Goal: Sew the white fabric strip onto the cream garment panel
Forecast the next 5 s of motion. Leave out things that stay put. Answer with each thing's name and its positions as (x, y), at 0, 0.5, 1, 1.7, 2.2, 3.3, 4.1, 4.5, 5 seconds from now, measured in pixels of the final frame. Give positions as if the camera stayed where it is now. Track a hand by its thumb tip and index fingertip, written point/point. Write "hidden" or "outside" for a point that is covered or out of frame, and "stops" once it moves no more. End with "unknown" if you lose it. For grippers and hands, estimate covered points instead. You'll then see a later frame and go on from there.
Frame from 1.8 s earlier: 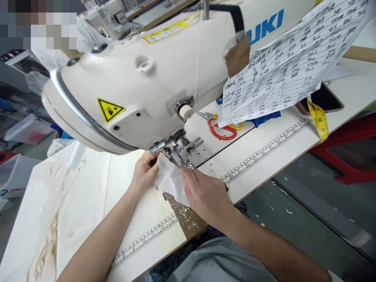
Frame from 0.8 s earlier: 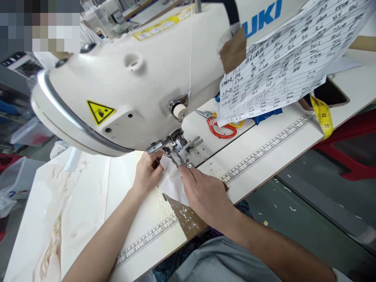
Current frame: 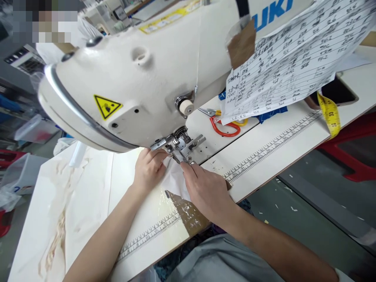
wooden-handled awl: (179, 163) (199, 212) (204, 217) (201, 208) (197, 200) (191, 184) (195, 191) (213, 186) (213, 187)
sheer white fabric piece: (175, 179) (180, 206) (180, 212) (181, 208) (182, 204) (178, 190) (173, 187) (170, 179) (155, 167)
left hand: (163, 159)/(169, 157) (169, 167)/(176, 162) (171, 174)/(178, 162) (174, 176)/(175, 160) (175, 177)/(175, 159) (172, 173)/(174, 158) (176, 178)/(178, 163) (179, 180)/(179, 164) (179, 183)/(179, 164)
right hand: (190, 172)/(183, 164) (208, 216)/(199, 211) (210, 222)/(199, 209) (205, 212)/(197, 201) (202, 203)/(195, 194) (196, 189)/(189, 182) (197, 198)/(190, 191) (210, 192)/(203, 187) (209, 193)/(204, 188)

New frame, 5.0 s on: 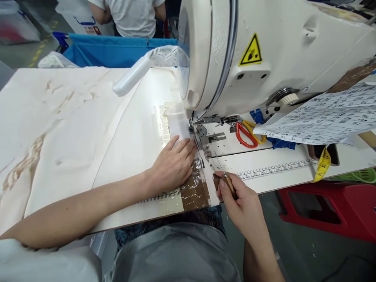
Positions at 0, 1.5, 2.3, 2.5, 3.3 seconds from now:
wooden-handled awl: (226, 178) (191, 161) (198, 172) (193, 170) (151, 169)
sheer white fabric piece: (185, 137) (178, 121) (176, 109) stops
sheer white fabric piece: hidden hidden hidden (54, 165) (91, 199)
left hand: (191, 162)/(196, 147) (188, 150)/(191, 140) (138, 173)/(150, 164) (33, 193)/(53, 183) (115, 211)/(125, 202)
right hand: (222, 181)/(214, 176) (194, 164)/(192, 158) (195, 177)/(193, 159) (194, 178)/(193, 163) (136, 183)/(135, 164)

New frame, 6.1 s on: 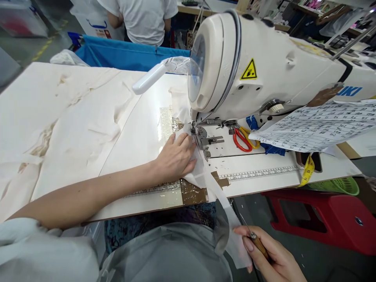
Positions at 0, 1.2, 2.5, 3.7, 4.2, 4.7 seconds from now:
wooden-handled awl: (254, 237) (223, 195) (213, 200) (210, 204) (206, 159) (201, 150)
sheer white fabric piece: (209, 180) (205, 172) (197, 174) (193, 197) (196, 162) (194, 156)
left hand: (196, 159)/(194, 146) (195, 156)/(195, 146) (193, 154)/(196, 142) (190, 137)/(190, 141) (194, 138)/(190, 139) (193, 136)/(191, 136)
right hand: (244, 238)/(229, 229) (218, 198)/(208, 190) (208, 203)/(199, 196) (209, 208)/(193, 191) (207, 165)/(206, 155) (204, 159)/(200, 148)

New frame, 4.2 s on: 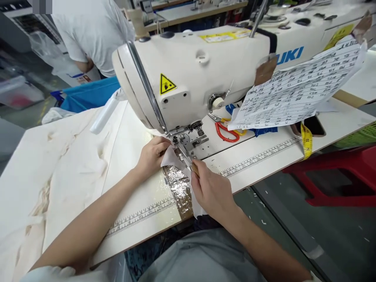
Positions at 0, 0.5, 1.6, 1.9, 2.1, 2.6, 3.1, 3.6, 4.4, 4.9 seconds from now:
wooden-handled awl: (192, 166) (185, 159) (186, 159) (201, 206) (205, 223) (211, 229) (223, 203) (213, 196) (201, 181) (195, 173)
sheer white fabric piece: (183, 172) (180, 166) (179, 168) (198, 188) (195, 201) (197, 206) (203, 209) (196, 202) (187, 194) (183, 188)
left hand: (174, 149)/(173, 150) (174, 148)/(173, 148) (174, 149)/(175, 151) (172, 156)/(177, 153) (171, 158)/(178, 152) (171, 164)/(180, 153) (167, 161)/(178, 151) (170, 155)/(178, 149) (170, 156)/(178, 153) (171, 158)/(178, 154)
right hand: (194, 173)/(191, 162) (190, 167)/(184, 157) (190, 166)/(186, 157) (203, 208)/(195, 205) (209, 227)/(195, 222) (210, 231)/(197, 226) (211, 211)/(205, 208) (206, 200)/(199, 193) (196, 183)/(189, 176) (191, 176)/(184, 171)

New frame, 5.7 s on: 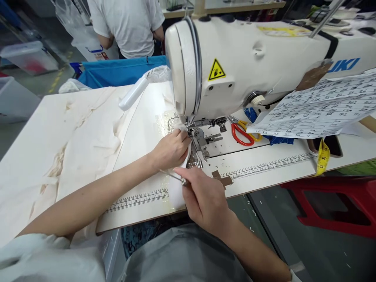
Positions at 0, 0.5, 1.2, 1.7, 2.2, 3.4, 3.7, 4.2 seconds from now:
wooden-handled awl: (184, 181) (203, 159) (200, 155) (198, 152) (199, 149) (199, 149) (201, 155) (211, 202)
sheer white fabric piece: (177, 184) (188, 161) (188, 158) (187, 157) (188, 157) (187, 158) (189, 163) (196, 187)
left hand: (188, 146)/(188, 145) (183, 138)/(186, 142) (183, 139)/(186, 141) (186, 140)/(187, 139) (186, 138)/(186, 139) (182, 138)/(184, 139) (187, 141)/(191, 144) (187, 150)/(192, 144)
right hand: (187, 183)/(172, 172) (204, 165)/(201, 156) (203, 159)/(199, 151) (201, 159)/(199, 150) (203, 159)/(199, 151) (202, 158)/(199, 150) (205, 162)/(202, 153) (215, 206)/(205, 196)

